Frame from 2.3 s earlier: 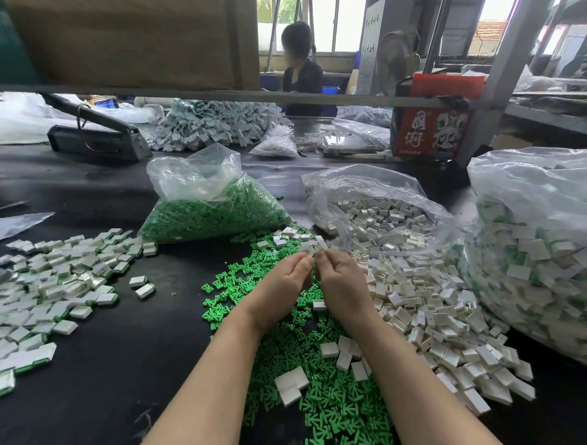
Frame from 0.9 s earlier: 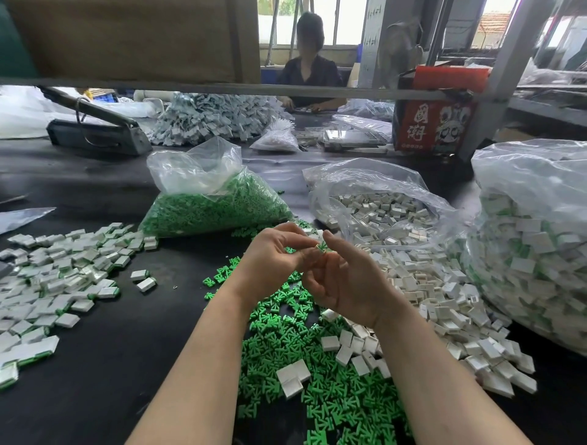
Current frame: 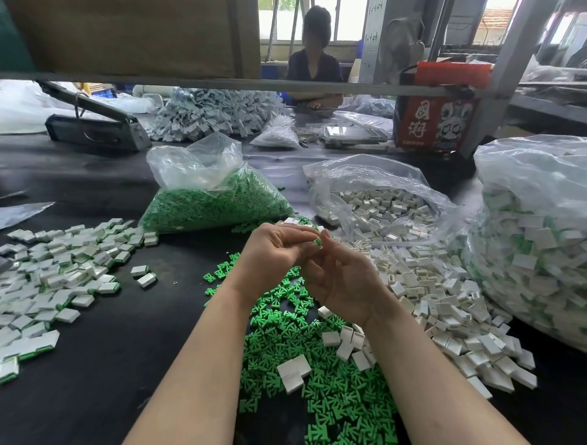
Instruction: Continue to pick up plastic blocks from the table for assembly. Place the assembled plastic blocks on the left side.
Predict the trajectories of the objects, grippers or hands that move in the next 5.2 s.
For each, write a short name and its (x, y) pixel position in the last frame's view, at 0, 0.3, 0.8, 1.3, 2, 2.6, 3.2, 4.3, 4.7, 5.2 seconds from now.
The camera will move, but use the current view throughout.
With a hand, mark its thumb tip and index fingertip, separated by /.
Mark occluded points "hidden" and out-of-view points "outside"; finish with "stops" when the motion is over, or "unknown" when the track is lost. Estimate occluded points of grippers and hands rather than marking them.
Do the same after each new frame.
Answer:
white block with green insert: (318, 240) (317, 239) (317, 235) (238, 239) (150, 244) stops
white plastic block: hidden hidden hidden (322, 295) (319, 293) (298, 242) (292, 229) (313, 229) stops
left hand: (314, 248)/(323, 236) (313, 247)/(325, 238) (316, 241)/(318, 234) (282, 244)/(274, 243) (237, 231)/(245, 232) (298, 247)/(301, 242) (294, 236)/(294, 225) (320, 233)/(319, 226) stops
right hand: (319, 233)/(307, 252) (313, 237)/(299, 247) (320, 229)/(302, 248) (316, 246)/(314, 271) (313, 292)/(314, 286) (298, 289)/(302, 275) (317, 235)/(316, 228) (324, 226)/(324, 220) (322, 229)/(323, 221) (323, 226)/(321, 228)

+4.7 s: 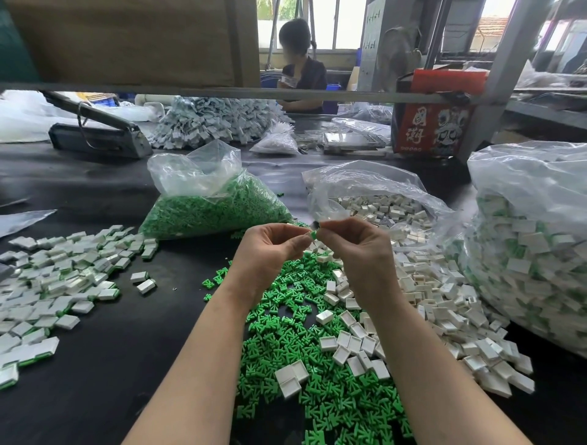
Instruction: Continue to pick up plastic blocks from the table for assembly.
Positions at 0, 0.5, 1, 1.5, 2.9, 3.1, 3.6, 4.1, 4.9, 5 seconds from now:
white plastic block: (310, 235) (313, 235) (319, 237) (316, 238) (318, 246) (315, 246) (317, 232) stops
left hand: (315, 239)/(315, 235) (316, 239)/(317, 235) (325, 245)/(324, 244) (314, 242)/(312, 252) (319, 248)/(338, 259) (321, 247)/(337, 257) (316, 236)/(325, 234) (314, 237)/(322, 237) (319, 238)/(329, 245) (319, 238)/(328, 245)
right hand: (319, 234)/(320, 227) (320, 232)/(318, 233) (321, 230)/(302, 254) (320, 234)/(319, 254) (324, 238)/(317, 274) (319, 241)/(315, 270) (333, 220)/(304, 259) (322, 226)/(294, 245) (318, 233)/(304, 256) (319, 234)/(305, 256)

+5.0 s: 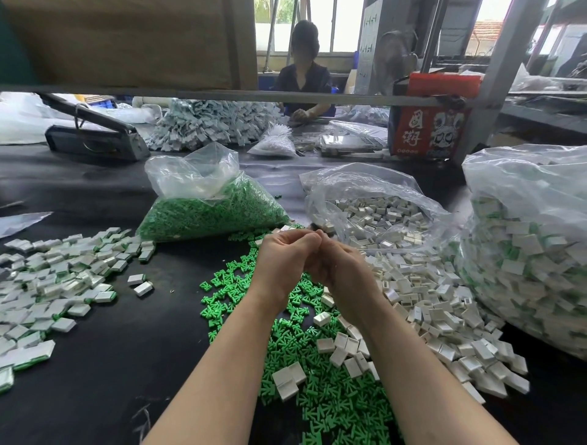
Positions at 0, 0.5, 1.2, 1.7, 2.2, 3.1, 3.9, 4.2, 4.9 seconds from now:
white plastic block: (316, 235) (316, 236) hidden hidden (168, 276) stops
white plastic block: hidden hidden (328, 299) (328, 299) (323, 296) (278, 232) (301, 239) stops
left hand: (316, 240)/(325, 247) (314, 240)/(322, 242) (266, 243)/(257, 238) (169, 270)/(164, 259) (298, 267)/(300, 265) (279, 243)/(277, 228) (305, 241)/(304, 237) stops
right hand: (316, 236)/(303, 258) (322, 225)/(294, 255) (317, 238)/(316, 258) (312, 272)/(314, 276) (322, 291)/(325, 289) (294, 286)/(289, 287) (314, 234)/(314, 228) (313, 233)/(313, 228) (310, 237)/(312, 234)

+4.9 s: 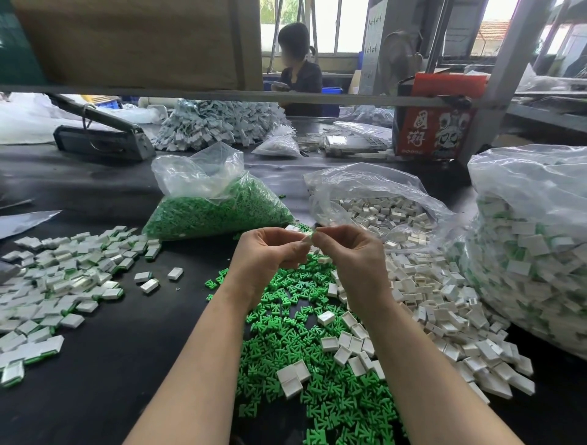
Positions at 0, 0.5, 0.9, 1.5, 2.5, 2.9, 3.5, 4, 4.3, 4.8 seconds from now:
white plastic block: (308, 239) (313, 244) (314, 249) (318, 245) hidden hidden (323, 238) (317, 238) (214, 252) (198, 258)
left hand: (313, 244)/(311, 239) (312, 247)/(311, 259) (311, 253)/(322, 267) (322, 250)/(337, 258) (317, 239)/(323, 241) (317, 240)/(317, 250) (319, 241)/(319, 248) (307, 235)/(311, 237) (228, 252)/(219, 250) (212, 250)/(207, 239)
right hand: (315, 237)/(317, 234) (320, 238)/(318, 254) (318, 242)/(317, 267) (322, 240)/(319, 271) (319, 228)/(298, 246) (317, 233)/(307, 265) (312, 236)/(306, 264) (329, 232)/(311, 257) (307, 265)/(309, 268) (296, 279)/(297, 267)

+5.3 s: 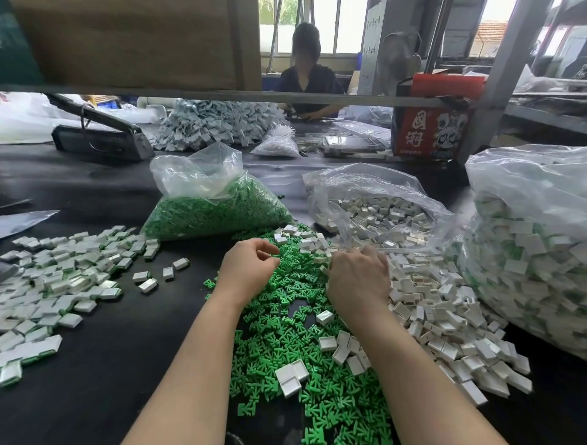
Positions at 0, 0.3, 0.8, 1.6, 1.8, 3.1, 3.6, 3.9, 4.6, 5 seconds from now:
white plastic block: hidden hidden (287, 239) (281, 236) (281, 235) (302, 239) (308, 248) (310, 252) (310, 253) hidden
green plastic clip: hidden hidden hidden hidden (302, 270) (307, 239) (309, 245) hidden hidden hidden
left hand: (278, 258)/(280, 253) (297, 262)/(299, 258) (292, 243)/(289, 241) (284, 238)/(284, 234) (285, 238)/(284, 235) (303, 247)/(306, 240) (310, 252)/(309, 262) (313, 251)/(319, 272) stops
right hand: (339, 263)/(337, 271) (316, 267)/(323, 262) (295, 283)/(298, 265) (295, 276)/(298, 277) (304, 268)/(300, 267) (308, 243)/(310, 236) (313, 244)/(311, 261) (312, 246)/(309, 266) (314, 246)/(311, 277) (316, 247)/(308, 278)

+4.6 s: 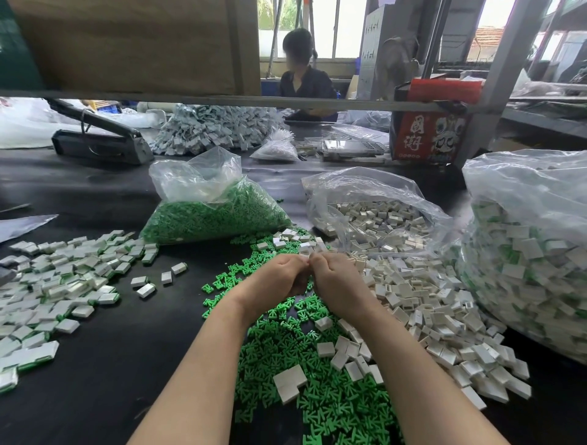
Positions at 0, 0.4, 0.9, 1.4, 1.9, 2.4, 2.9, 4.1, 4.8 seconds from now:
white plastic block: (308, 258) hidden hidden hidden hidden hidden hidden (312, 245) (308, 245)
left hand: (308, 258)/(320, 275) (311, 257)/(320, 277) (311, 260)/(322, 279) (315, 263)/(318, 283) (314, 266)/(323, 287) (314, 266)/(329, 287) (315, 267)/(328, 286) (307, 243)/(317, 258) (305, 242)/(315, 261)
right hand: (312, 251)/(309, 281) (315, 252)/(307, 283) (315, 253)/(313, 286) (315, 254)/(321, 288) (315, 253)/(319, 290) (315, 255)/(320, 291) (315, 256)/(317, 290) (332, 235)/(315, 238) (324, 245)/(320, 238)

